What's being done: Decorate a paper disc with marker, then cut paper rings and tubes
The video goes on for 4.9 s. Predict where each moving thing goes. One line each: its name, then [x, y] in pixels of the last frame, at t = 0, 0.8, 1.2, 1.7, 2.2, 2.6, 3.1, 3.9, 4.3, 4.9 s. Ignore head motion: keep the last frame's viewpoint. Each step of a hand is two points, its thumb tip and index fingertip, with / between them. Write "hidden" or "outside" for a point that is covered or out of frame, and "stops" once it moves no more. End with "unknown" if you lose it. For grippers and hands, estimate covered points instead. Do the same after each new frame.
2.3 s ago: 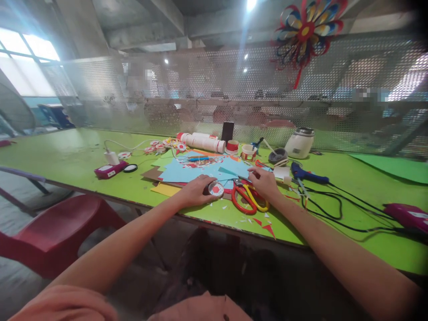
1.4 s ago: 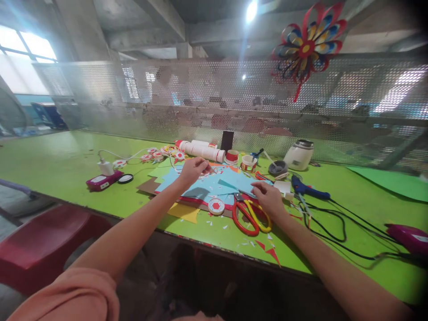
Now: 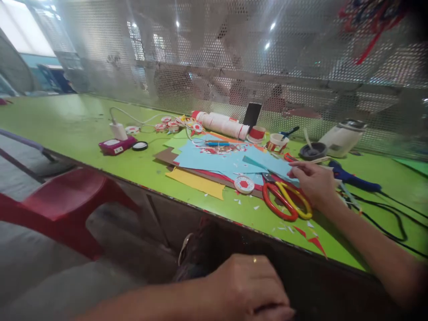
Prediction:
left hand: outside [188, 280]/[185, 295] outside outside outside outside outside [252, 164]/[247, 167] [254, 164]/[252, 168] [242, 198]/[261, 173]
right hand: [293, 169]/[289, 166] [302, 165]/[296, 161] [373, 227]/[354, 216] [398, 255]/[384, 245] [397, 250]/[380, 244] [392, 245]/[377, 244] [392, 245]/[373, 238] [356, 211]/[344, 206] [289, 167]/[281, 167] [277, 162]/[271, 162]

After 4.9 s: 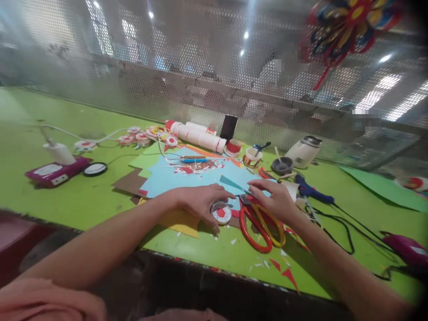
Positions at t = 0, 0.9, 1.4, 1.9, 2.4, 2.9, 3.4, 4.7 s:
white paper disc with red hexagon: [221, 212] [225, 210] [228, 208] [228, 205] [232, 202] [229, 203] [228, 208] [227, 206]
light blue paper sheet with a hole: [241, 181] [241, 181] [241, 181] [241, 181] [241, 181] [241, 181] [250, 179] [246, 180]
left hand: [218, 234]/[237, 199] [226, 224]/[230, 204] [229, 222]/[234, 202] [232, 218]/[232, 199] [234, 216]/[237, 193] [231, 215]/[235, 198] [229, 219]/[237, 201] [227, 219]/[237, 196]
right hand: [252, 188]/[247, 186] [251, 200]/[245, 198] [248, 204]/[241, 200] [239, 213]/[236, 199] [240, 214]/[238, 197] [247, 204]/[243, 199] [261, 188]/[257, 195] [254, 191]/[250, 190]

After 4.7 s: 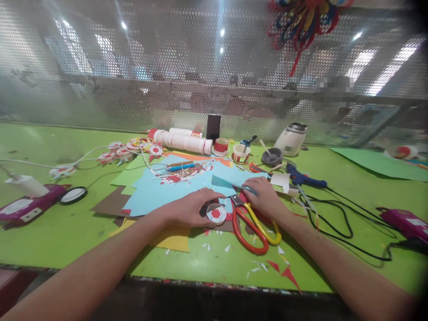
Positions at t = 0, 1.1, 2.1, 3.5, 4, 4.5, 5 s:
light blue paper sheet with a hole: [237, 179] [241, 173] [231, 179] [218, 175] [230, 193] [226, 188] [239, 185]
thin white strip: hidden hidden hidden hidden [228, 177] [229, 165] [251, 163]
left hand: [217, 228]/[225, 200] [218, 230]/[227, 206] [220, 228]/[226, 208] [207, 180]/[214, 182] [222, 200]/[220, 197] [220, 193]/[218, 192] [219, 196]/[222, 195]
right hand: [244, 190]/[241, 190] [249, 188]/[248, 191] [247, 194]/[237, 191] [242, 200]/[232, 195] [232, 214]/[220, 220] [241, 198]/[232, 193] [245, 193]/[243, 189]

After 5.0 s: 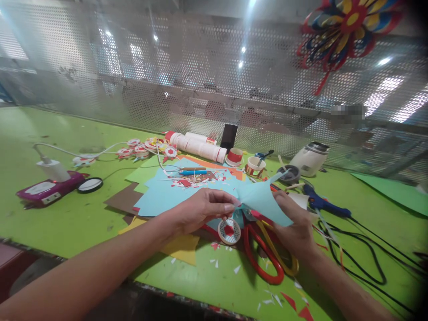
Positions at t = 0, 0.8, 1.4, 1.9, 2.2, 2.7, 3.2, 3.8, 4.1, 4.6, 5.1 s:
light blue paper sheet with a hole: [259, 200] [259, 199] [264, 215] [264, 216] [266, 217] [270, 220] [251, 230] [260, 246] [260, 245] [259, 238] [294, 193]
thin white strip: [275, 178] [264, 189] [267, 188] [271, 188] [272, 188] [277, 193] hidden hidden hidden hidden [222, 183]
left hand: [237, 209]/[238, 207] [237, 213]/[242, 209] [232, 211]/[236, 211] [241, 212]/[242, 217] [246, 214]/[243, 219] [249, 221]/[247, 224] [239, 217]/[242, 210] [241, 234]/[251, 223] [242, 234]/[250, 220] [239, 223]/[241, 218] [223, 193]/[225, 195]
right hand: [261, 209]/[260, 205] [242, 232]/[243, 211] [256, 217]/[253, 214] [258, 214]/[252, 217] [261, 214]/[257, 216] [265, 218]/[260, 218] [303, 196]/[273, 186] [250, 221]/[248, 230] [247, 220]/[247, 231] [251, 221]/[250, 231] [296, 187]/[293, 183]

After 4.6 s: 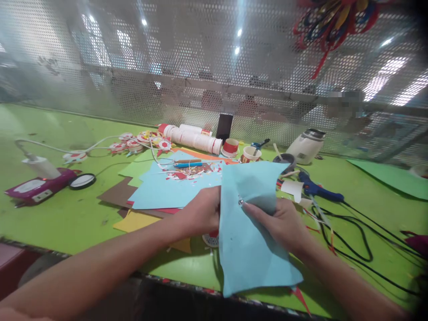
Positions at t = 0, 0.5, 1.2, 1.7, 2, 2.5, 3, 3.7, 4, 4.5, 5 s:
light blue paper sheet with a hole: [251, 225] [287, 181] [325, 172] [362, 163] [358, 164] [381, 158] [266, 171] [205, 169] [200, 182] [209, 184] [209, 184]
thin white strip: hidden [216, 173] [210, 165] [241, 134] hidden hidden hidden hidden hidden hidden hidden
left hand: [232, 211]/[234, 207] [217, 183]/[219, 185] [210, 176]/[210, 177] [230, 133]/[229, 135] [239, 125]/[236, 120] [217, 152]/[224, 148] [209, 207]/[212, 209] [186, 173]/[186, 161] [176, 177]/[185, 167] [178, 182]/[184, 163] [188, 175]/[191, 174]
right hand: [244, 210]/[243, 219] [290, 174]/[287, 170] unknown

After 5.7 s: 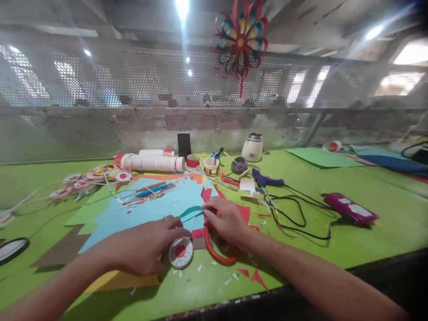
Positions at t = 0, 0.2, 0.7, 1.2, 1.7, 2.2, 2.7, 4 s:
white paper disc with red hexagon: [180, 253] [180, 253] [194, 245] [195, 247] [191, 246] [192, 240] [184, 217] hidden
right hand: [205, 211]/[201, 212] [205, 212]/[200, 213] [206, 208]/[203, 207] [201, 232]/[201, 234] [206, 208]/[206, 214] [204, 210]/[204, 216] [202, 212]/[203, 219] [203, 213]/[203, 214]

